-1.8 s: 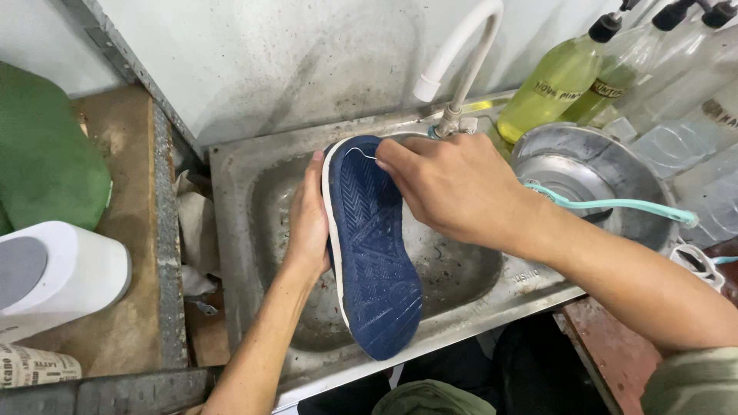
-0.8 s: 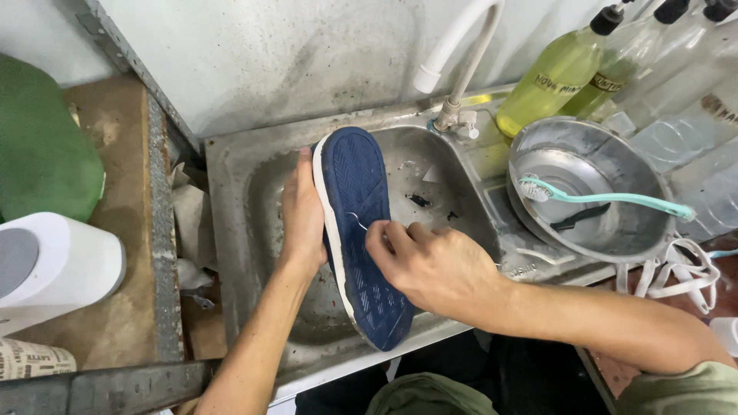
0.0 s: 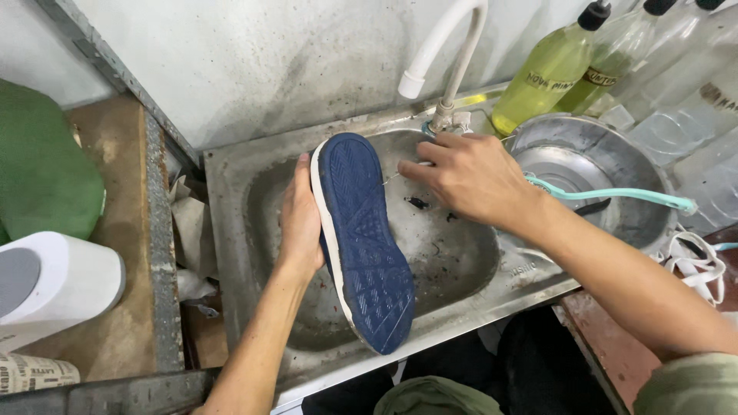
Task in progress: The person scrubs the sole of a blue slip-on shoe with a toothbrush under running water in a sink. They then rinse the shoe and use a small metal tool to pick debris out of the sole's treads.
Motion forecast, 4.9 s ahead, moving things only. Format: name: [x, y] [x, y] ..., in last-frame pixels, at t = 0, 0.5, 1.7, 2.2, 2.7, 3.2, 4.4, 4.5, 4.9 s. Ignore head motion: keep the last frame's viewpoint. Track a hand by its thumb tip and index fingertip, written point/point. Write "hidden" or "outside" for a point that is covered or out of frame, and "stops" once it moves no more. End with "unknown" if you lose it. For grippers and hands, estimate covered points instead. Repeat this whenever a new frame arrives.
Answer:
blue slip-on shoe: [361, 241] [362, 243] [365, 242] [369, 242] [365, 239] [362, 239] [334, 217] [336, 217] [338, 212]
thin metal pick tool: [420, 164] [364, 147] [368, 137] [378, 137] [399, 166] hidden [370, 194] [370, 189] [376, 190]
left hand: [308, 159]/[331, 179] [307, 158]/[334, 183] [316, 157]/[340, 175] [321, 157]/[344, 172] [314, 159]/[340, 179] [310, 160]/[338, 173] [277, 169]/[290, 158] [277, 168]/[294, 159] [286, 165]/[295, 155]
right hand: [416, 171]/[418, 178] [384, 152]/[376, 153] [389, 133]/[397, 149] [398, 130]/[407, 149] [425, 178]/[426, 193] [420, 219]/[420, 228] [390, 206]/[389, 214] [391, 212]/[390, 209] [397, 217]/[393, 201]

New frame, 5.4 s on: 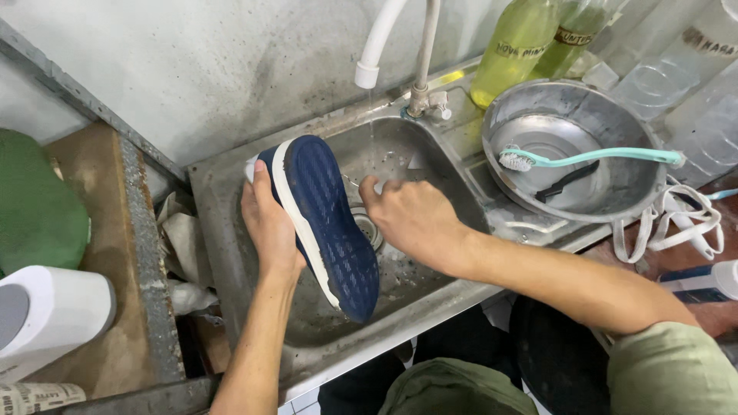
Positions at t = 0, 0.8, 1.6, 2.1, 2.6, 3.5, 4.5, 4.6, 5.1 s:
blue slip-on shoe: [321, 225] [312, 212] [288, 205] [310, 211] [325, 228] stops
thin metal pick tool: [356, 184] [349, 179] [325, 235] [349, 228] [351, 197] [362, 223] [366, 222] [371, 211] [352, 190]
left hand: [265, 170]/[282, 165] [246, 173]/[260, 160] [235, 186]/[219, 172] [240, 175]/[263, 167] [255, 178]/[278, 178] [262, 174]/[285, 179] stops
right hand: [382, 208]/[378, 194] [374, 194]/[368, 196] [351, 254]/[337, 258] [364, 235]/[355, 246] [365, 205]/[364, 208] [382, 229]/[379, 231] [389, 227]/[389, 233] [393, 215]/[392, 222] [375, 199]/[372, 203]

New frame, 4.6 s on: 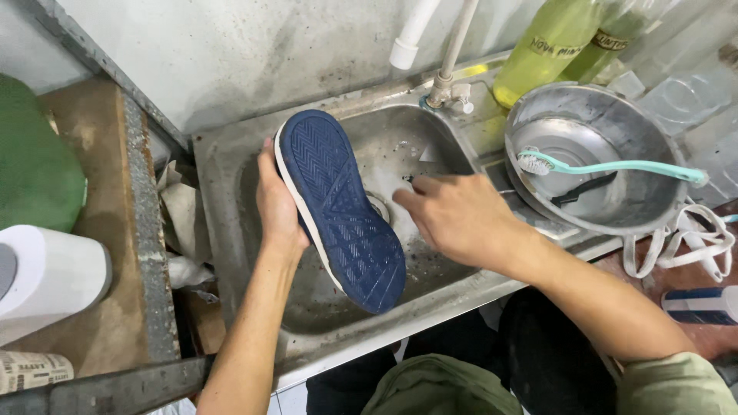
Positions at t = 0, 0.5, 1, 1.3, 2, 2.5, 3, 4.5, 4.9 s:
thin metal pick tool: [390, 201] [372, 176] [367, 233] [365, 231] [365, 211] [369, 206] [360, 212] [373, 206] [358, 233]
right hand: [413, 207]/[409, 213] [396, 188]/[391, 192] [392, 243]/[382, 245] [389, 237]/[377, 237] [384, 214]/[372, 215] [393, 211]/[380, 212] [379, 215]/[369, 216] [398, 211]/[387, 218] [378, 237]/[372, 241]

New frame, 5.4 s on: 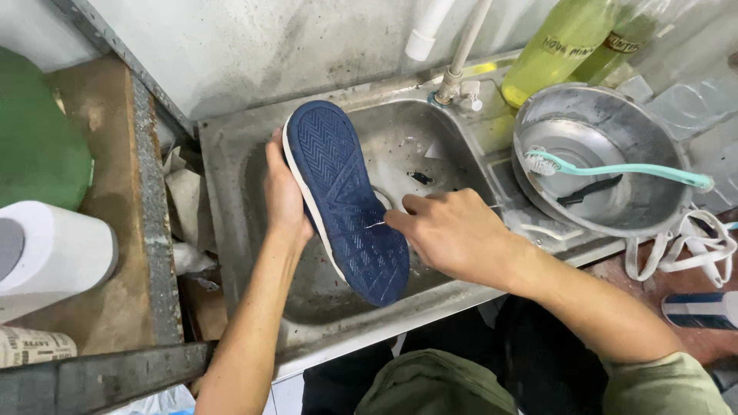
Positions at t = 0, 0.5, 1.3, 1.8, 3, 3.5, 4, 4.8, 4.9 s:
blue slip-on shoe: [344, 203] [343, 203] [344, 204] [345, 203] [366, 196] [366, 203] [368, 208] [374, 210] [374, 209]
thin metal pick tool: [381, 222] [377, 226] [375, 225] [388, 225] [392, 222] [411, 195] [383, 221] [389, 221] [391, 225]
left hand: [286, 138]/[306, 151] [288, 138]/[308, 150] [288, 136]/[310, 151] [288, 135]/[310, 151] [331, 124]/[345, 137] [327, 119]/[354, 132] [341, 120]/[366, 139] [342, 125]/[366, 147] [343, 121]/[366, 146]
right hand: [408, 229]/[401, 233] [396, 227]/[393, 236] [406, 227]/[394, 234] [417, 229]/[409, 236] [427, 238]/[417, 234] [430, 209]/[425, 205] [403, 233]/[400, 232] [415, 232]/[414, 234] [418, 237]/[415, 238]

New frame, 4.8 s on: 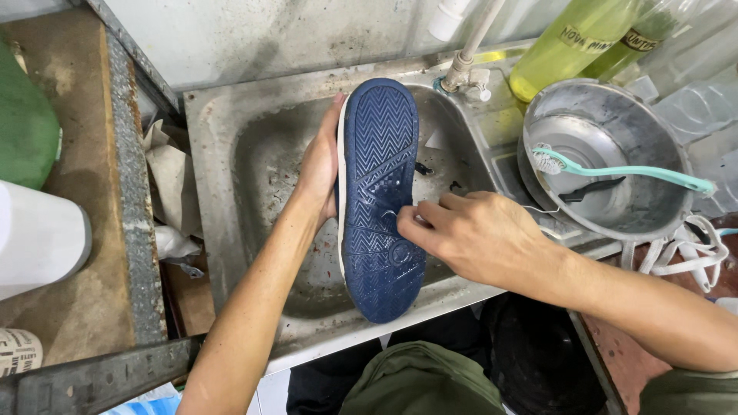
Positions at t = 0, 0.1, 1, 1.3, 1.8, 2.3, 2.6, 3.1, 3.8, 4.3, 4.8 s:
thin metal pick tool: [395, 214] [398, 218] [396, 225] [394, 221] [393, 224] [401, 226] [385, 227] [394, 209] [405, 205] [387, 214] [386, 222]
left hand: [348, 107]/[373, 133] [350, 103]/[374, 131] [345, 107]/[368, 133] [342, 111]/[363, 136] [344, 107]/[366, 131] [341, 109]/[361, 135] stops
right hand: [424, 228]/[421, 230] [427, 233]/[422, 233] [430, 240]/[423, 241] [423, 233]/[416, 230] [421, 240]/[416, 236] [430, 243]/[421, 234] [408, 233]/[403, 230] [424, 210]/[409, 214] [436, 216]/[418, 219] [416, 233]/[396, 230] [408, 235]/[398, 235]

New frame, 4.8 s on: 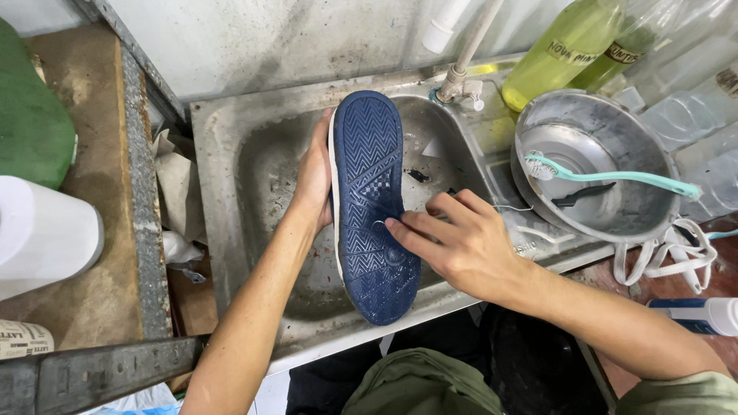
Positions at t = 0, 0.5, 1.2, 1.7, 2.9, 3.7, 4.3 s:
thin metal pick tool: [384, 222] [387, 222] [399, 216] [392, 222] [390, 235] [399, 223] [398, 221]
right hand: [405, 235]/[395, 236] [406, 237]/[401, 239] [419, 232]/[413, 231] [412, 235]/[403, 235] [422, 236]/[400, 235] [430, 227]/[410, 226] [429, 226]/[407, 226]

